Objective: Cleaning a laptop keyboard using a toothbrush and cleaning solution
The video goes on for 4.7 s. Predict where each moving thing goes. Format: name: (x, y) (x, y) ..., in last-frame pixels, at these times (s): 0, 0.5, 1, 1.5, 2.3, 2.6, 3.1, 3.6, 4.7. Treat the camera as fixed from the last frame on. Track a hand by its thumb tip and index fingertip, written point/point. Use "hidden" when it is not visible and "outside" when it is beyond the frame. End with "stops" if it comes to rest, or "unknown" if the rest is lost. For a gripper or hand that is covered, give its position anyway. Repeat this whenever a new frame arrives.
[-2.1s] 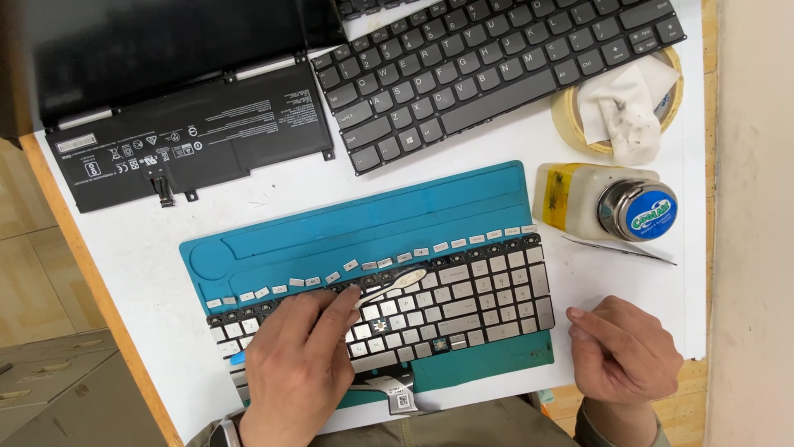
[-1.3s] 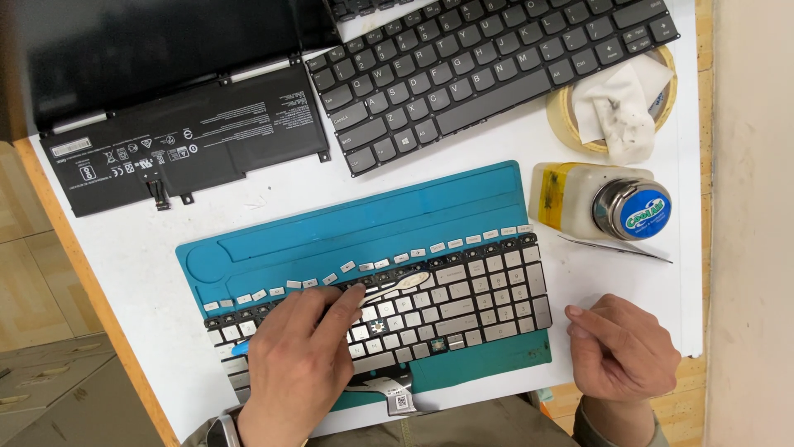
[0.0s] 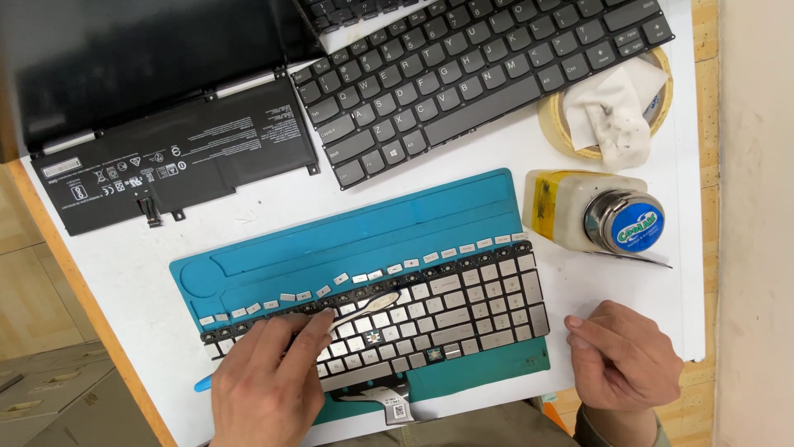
white and blue toothbrush: (344, 318) (353, 306) (349, 304) (401, 408) (467, 294) (469, 290) (475, 295) (456, 295) (453, 291)
left hand: (304, 332)/(328, 313) (313, 319)/(340, 301) (309, 319)/(333, 298) (404, 426)/(398, 403) (299, 391)/(269, 343) (295, 398)/(254, 348) (295, 399)/(248, 351) stops
right hand: (579, 324)/(580, 321) (579, 322)/(579, 318) (581, 322)/(580, 318) outside/(422, 398) (494, 294)/(488, 287) (499, 287)/(488, 281) (530, 290)/(492, 284) (493, 291)/(471, 285) (511, 287)/(471, 285)

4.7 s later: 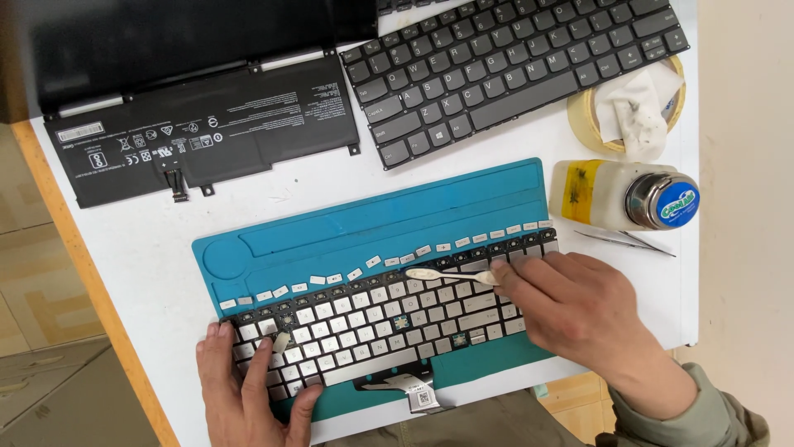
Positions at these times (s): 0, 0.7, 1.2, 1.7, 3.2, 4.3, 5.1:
white and blue toothbrush: (480, 277) (487, 277) (470, 279) (489, 277) (448, 281) (466, 280) (451, 280)
right hand: (538, 272)/(499, 270) (542, 269)/(506, 269) (529, 272)/(490, 269) (553, 268)/(511, 267) (509, 274)/(469, 270) (523, 269)/(488, 273) (513, 271)/(471, 269)

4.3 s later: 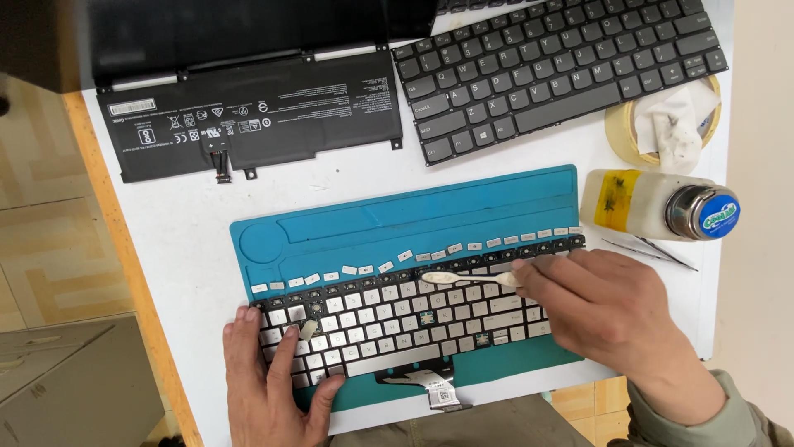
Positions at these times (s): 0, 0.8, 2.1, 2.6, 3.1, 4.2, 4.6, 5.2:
white and blue toothbrush: (498, 278) (481, 278) (505, 271) (496, 269) (491, 276) (467, 278) (482, 274) (468, 275)
right hand: (555, 271)/(521, 273) (544, 272)/(502, 269) (564, 266)/(527, 263) (551, 266)/(517, 263) (555, 274)/(510, 268) (514, 271)/(487, 269) (538, 268)/(502, 267) (520, 267)/(488, 265)

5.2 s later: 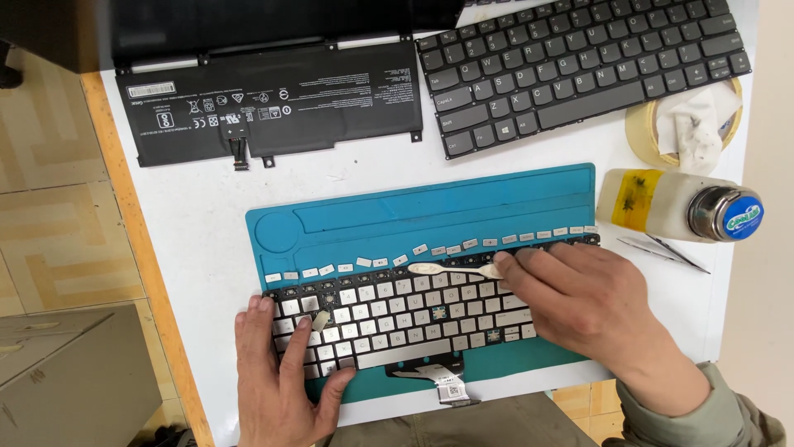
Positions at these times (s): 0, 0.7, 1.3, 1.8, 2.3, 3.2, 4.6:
white and blue toothbrush: (483, 269) (481, 271) (500, 274) (492, 276) (503, 274) (487, 272) (462, 281)
right hand: (536, 263)/(504, 261) (535, 263)/(503, 262) (555, 268)/(520, 268) (542, 270)/(513, 269) (562, 271)/(523, 267) (541, 266)/(508, 265) (512, 273)/(481, 272)

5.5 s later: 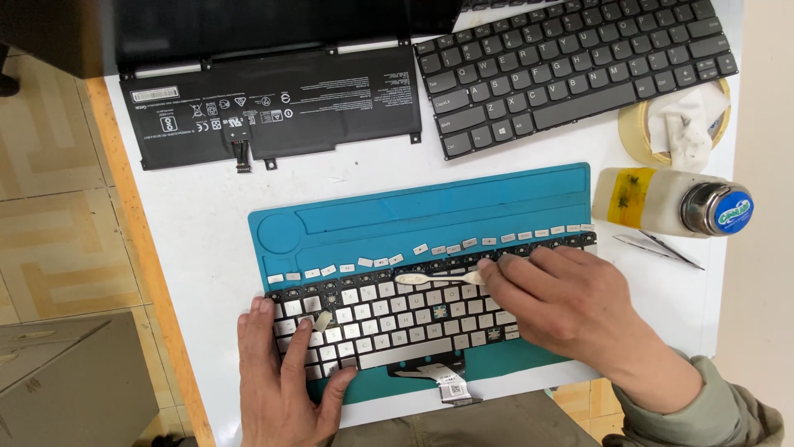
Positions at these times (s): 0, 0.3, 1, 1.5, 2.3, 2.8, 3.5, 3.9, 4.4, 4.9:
white and blue toothbrush: (468, 277) (471, 275) (459, 283) (450, 282) (444, 285) (439, 286) (452, 283) (434, 282) (440, 282) (420, 287)
right hand: (522, 270)/(486, 269) (529, 270)/(491, 265) (511, 274)/(477, 273) (498, 271)/(470, 274) (496, 280)/(462, 273) (481, 281)/(456, 274) (502, 274)/(472, 273) (480, 275)/(454, 272) (489, 274)/(460, 271) (461, 276)/(439, 276)

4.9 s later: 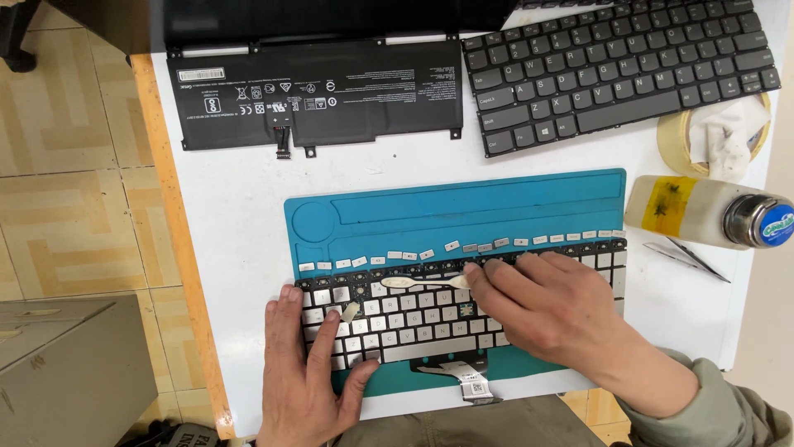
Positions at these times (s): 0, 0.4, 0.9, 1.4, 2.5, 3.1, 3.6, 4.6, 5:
white and blue toothbrush: (453, 282) (464, 280) (449, 282) (442, 284) (455, 278) (421, 285) (417, 283) (446, 280) (439, 287)
right hand: (496, 273)/(473, 272) (512, 273)/(487, 272) (497, 274)/(471, 272) (481, 275)/(462, 274) (506, 268)/(478, 270) (463, 281)/(441, 275) (447, 277)/(438, 274) (494, 274)/(468, 274) (492, 281)/(458, 276)

